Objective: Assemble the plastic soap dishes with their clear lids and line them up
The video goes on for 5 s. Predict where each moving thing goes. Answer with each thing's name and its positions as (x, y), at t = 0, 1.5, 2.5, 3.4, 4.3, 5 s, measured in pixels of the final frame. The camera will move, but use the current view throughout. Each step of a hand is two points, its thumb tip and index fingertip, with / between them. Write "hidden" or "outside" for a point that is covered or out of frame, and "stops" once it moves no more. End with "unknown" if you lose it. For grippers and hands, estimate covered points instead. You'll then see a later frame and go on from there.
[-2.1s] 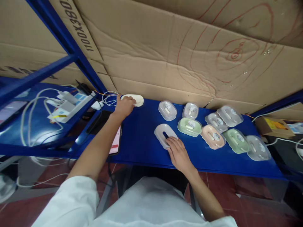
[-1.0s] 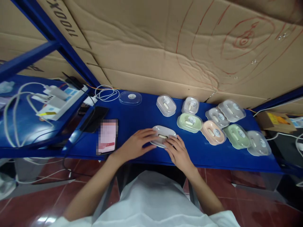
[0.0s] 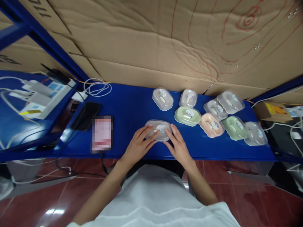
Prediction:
gray soap dish body: (159, 131) (141, 97) (138, 93) stops
clear lid: (159, 129) (141, 95) (117, 89) stops
clear lid: (188, 98) (188, 98) (183, 96) hidden (202, 98) (202, 98)
green soap dish body: (187, 116) (187, 116) (187, 116) (187, 120) (178, 119) (178, 117)
clear lid: (187, 114) (187, 114) (187, 114) (187, 118) (160, 91) (163, 92)
left hand: (154, 141)/(159, 132) (142, 101)/(140, 94) (143, 99)/(144, 96) (181, 131)/(185, 122) (161, 103)/(159, 94) (177, 126)/(179, 125)
right hand: (165, 142)/(165, 129) (165, 104)/(165, 93) (181, 92)/(177, 88) unknown

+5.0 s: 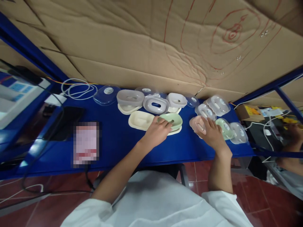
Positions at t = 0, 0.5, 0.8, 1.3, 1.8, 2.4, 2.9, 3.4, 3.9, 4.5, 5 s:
green soap dish body: (171, 121) (147, 108) (139, 116) stops
peach soap dish body: (199, 125) (187, 129) (186, 129) (168, 121) stops
clear lid: (199, 124) (185, 124) stops
gray soap dish body: (205, 112) (205, 112) (205, 112) (206, 113) (201, 119) (192, 116) (160, 119) (149, 104) (178, 97) stops
clear lid: (206, 110) (206, 110) (206, 110) (207, 111) (201, 117) (192, 115) (174, 99) hidden hidden hidden hidden
cream soap dish base: hidden hidden hidden hidden hidden hidden hidden (142, 112) (149, 105) stops
gray soap dish body: (218, 105) (218, 105) (218, 105) (218, 105) (218, 105) (218, 105) (218, 105) (218, 105) (205, 115) (187, 117) (183, 105)
clear lid: (218, 104) (218, 104) (218, 104) (218, 104) (218, 104) hidden hidden hidden hidden (179, 116) (151, 91)
cream soap dish base: hidden hidden hidden hidden hidden (212, 114) (212, 114) (212, 114) (203, 112) (192, 119) (189, 115)
left hand: (171, 130)/(172, 128) (144, 119)/(151, 110) (151, 139)/(156, 129) (144, 140)/(149, 136) (164, 149)/(171, 148) (176, 148)/(182, 142) (168, 125)/(147, 106) (153, 116)/(133, 95) (151, 110)/(133, 95) (190, 131)/(180, 105) (160, 97)/(161, 79)
right hand: (197, 128)/(199, 117) (189, 126)/(183, 121) (186, 137)/(182, 129) (194, 120)/(196, 110) (203, 124)/(207, 118) (195, 122)/(198, 117) (180, 111)/(180, 105) (161, 113)/(155, 107) (196, 115)/(199, 104) (184, 132)/(189, 109) (196, 105)/(184, 99)

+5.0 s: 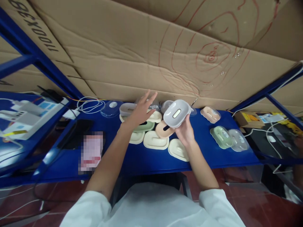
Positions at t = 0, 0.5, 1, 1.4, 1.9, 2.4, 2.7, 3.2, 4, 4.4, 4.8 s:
gray soap dish body: (177, 113) (174, 115) (114, 100) (119, 105) (108, 107) stops
cream soap dish base: (183, 122) (181, 118) (160, 96) (151, 102) stops
peach soap dish body: (210, 115) (210, 115) (210, 115) (210, 115) (202, 119) (158, 131) (139, 131) (144, 96) (133, 100) stops
clear lid: (211, 113) (211, 113) (211, 113) (211, 113) (203, 118) (171, 127) (155, 99) hidden hidden hidden hidden
cream soap dish base: hidden hidden hidden hidden hidden hidden hidden (129, 128) (142, 114) (145, 114) (145, 114)
green soap dish body: (222, 137) (222, 137) (222, 137) (222, 137) (222, 137) (222, 137) (222, 137) (222, 137) (222, 137) (222, 137) (207, 135)
clear lid: (223, 136) (223, 136) (223, 136) (223, 136) (223, 136) (223, 136) (223, 136) (223, 136) (223, 136) (223, 136) (207, 134)
left hand: (158, 108)/(157, 93) (171, 128)/(173, 118) (119, 108)/(119, 102) (119, 111)/(121, 104) (160, 142)/(166, 136) (167, 141)/(148, 119) (143, 135)/(122, 123) (130, 131)/(108, 122) (114, 123)/(98, 110) (143, 153)/(147, 147) (176, 174)/(183, 174)
right hand: (188, 113)/(178, 108) (174, 124)/(175, 111) (163, 104)/(157, 98) (186, 102)/(184, 96) (198, 121)/(204, 113) (170, 136)/(169, 114) (154, 106)/(154, 93) (143, 107)/(138, 103) (144, 119)/(142, 115) (186, 126)/(184, 117) (208, 138)/(208, 131)

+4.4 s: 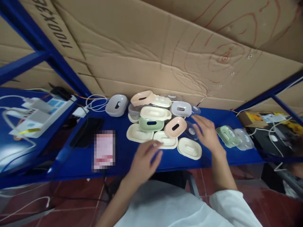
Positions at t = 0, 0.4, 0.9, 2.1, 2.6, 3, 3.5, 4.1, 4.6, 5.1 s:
cream soap dish base: (166, 140) (166, 140) (166, 140) (166, 140) (166, 140) (166, 140) (166, 140) (166, 140) (167, 138) (159, 156)
green soap dish body: (227, 136) (214, 134) (208, 134) (205, 124) stops
clear lid: (228, 135) (215, 133) (213, 113) (213, 113) (213, 113) (213, 113) hidden hidden hidden hidden
gray soap dish body: (243, 139) (243, 139) (243, 139) hidden (181, 153) (180, 149) (205, 112) (210, 116) stops
clear lid: (244, 138) (244, 138) (244, 138) hidden (199, 122) (197, 120) stops
cream soap dish base: hidden hidden hidden hidden hidden hidden (178, 153) (205, 136) (209, 140) (208, 140)
left hand: (158, 151)/(162, 144) (189, 170)/(196, 171) (167, 166)/(174, 162) (197, 168)/(194, 147) (187, 163)/(171, 137) (187, 157)/(172, 134) (184, 161)/(168, 138) (192, 165)/(188, 146) (174, 159)/(177, 149) (154, 168)/(157, 167)
right hand: (196, 125)/(194, 116) (214, 137)/(214, 130) (204, 139)/(205, 133) unknown

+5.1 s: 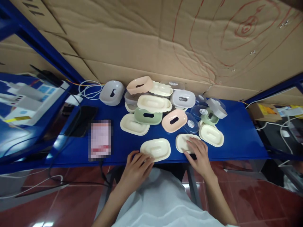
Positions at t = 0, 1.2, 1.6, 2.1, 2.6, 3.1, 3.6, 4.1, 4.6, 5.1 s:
green soap dish body: (148, 116) (148, 116) (148, 116) (148, 116) (148, 116) (148, 116) (148, 116) (148, 116) (152, 124) (157, 143)
peach soap dish body: (174, 120) (155, 144) (155, 144) (155, 143) (156, 143) (157, 141) (235, 133) (231, 130) stops
clear lid: (190, 124) (190, 124) (190, 124) (177, 124) (157, 142) (158, 139) (235, 132) (232, 129) stops
cream soap dish base: (187, 143) (181, 143) (181, 143) (181, 143) (181, 143) (181, 143) (177, 147) (160, 144) (157, 148) hidden
cream soap dish base: (211, 135) (211, 135) (211, 135) (211, 135) (211, 135) (211, 135) (211, 135) (192, 134) (188, 134) (188, 134)
left hand: (151, 161)/(154, 160) (147, 155)/(153, 146) (148, 155)/(153, 148) (150, 154)/(153, 145) (151, 153)/(149, 137) (151, 154)/(144, 142) (171, 157)/(173, 151) (153, 155)/(156, 151) (150, 157)/(153, 149) (151, 155)/(156, 148)
right hand: (185, 152)/(185, 142) (158, 156)/(152, 151) (170, 144)/(166, 137) (177, 133)/(174, 124) (158, 157)/(150, 148) (168, 152)/(162, 140) (230, 135)/(244, 131) (188, 147)/(182, 140) (159, 135)/(157, 129) (169, 154)/(161, 150)

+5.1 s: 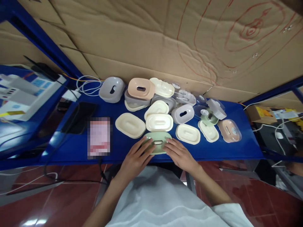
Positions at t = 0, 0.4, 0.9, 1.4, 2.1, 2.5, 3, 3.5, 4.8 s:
green soap dish body: (158, 143) (160, 144) (157, 145) (157, 143) (167, 147) (258, 142) (247, 135) stops
gray soap dish body: (183, 114) (183, 114) (183, 114) (183, 114) (183, 114) (183, 114) (183, 114) (184, 127) (164, 145)
clear lid: (201, 112) (201, 112) (201, 112) (201, 112) (201, 112) (201, 112) (201, 112) (201, 112) (184, 126)
cream soap dish base: (188, 134) (188, 134) (188, 134) (188, 134) (188, 134) (188, 134) (188, 135) (165, 147) hidden
clear lid: (180, 92) (180, 92) (182, 92) (157, 141) (168, 145) (260, 140) (248, 133) stops
left hand: (151, 154)/(157, 147) (152, 155)/(158, 150) (151, 155)/(155, 151) (154, 155)/(149, 137) (154, 160)/(152, 144) (154, 146)/(157, 135) (182, 148)/(187, 143) (158, 156)/(161, 145) (157, 155)/(161, 146)
right hand: (169, 153)/(160, 149) (176, 145)/(170, 138) (177, 95)/(179, 85) (167, 156)/(166, 144) (176, 155)/(178, 144) (247, 143)/(267, 144) (221, 137)/(220, 128) (184, 138)/(181, 131) (186, 135)/(186, 125)

